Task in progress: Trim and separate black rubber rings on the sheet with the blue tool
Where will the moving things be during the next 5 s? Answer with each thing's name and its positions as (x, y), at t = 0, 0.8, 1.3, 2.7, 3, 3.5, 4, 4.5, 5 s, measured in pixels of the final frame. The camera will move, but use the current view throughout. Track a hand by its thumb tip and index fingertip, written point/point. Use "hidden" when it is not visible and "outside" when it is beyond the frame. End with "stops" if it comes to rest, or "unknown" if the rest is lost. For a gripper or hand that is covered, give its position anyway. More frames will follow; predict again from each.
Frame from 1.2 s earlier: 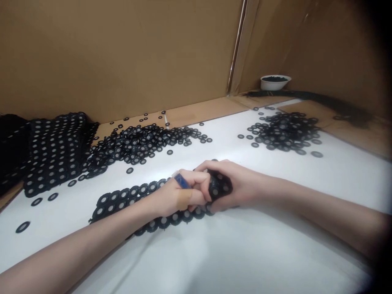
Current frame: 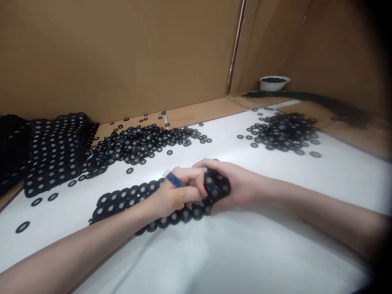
sheet of black rubber rings: (163, 203) (163, 203) (164, 205) (172, 212) stops
small blue trimming tool: (175, 180) (181, 188) (173, 175) (166, 171) (167, 170) (165, 170) (160, 168) (163, 169) (164, 171)
left hand: (203, 195)/(200, 197) (205, 201)/(200, 206) (203, 193)/(200, 192) (194, 174)/(190, 174) (194, 174)/(191, 175) (193, 174)/(189, 174) (187, 173)/(184, 174) (189, 175)/(187, 177) (189, 174)/(187, 176)
right hand: (214, 213)/(193, 176) (214, 212)/(193, 176) (213, 209)/(196, 178) (204, 184)/(194, 163) (204, 182)/(197, 164) (207, 183)/(201, 169) (208, 179)/(195, 176) (202, 179)/(196, 179) (202, 180)/(198, 180)

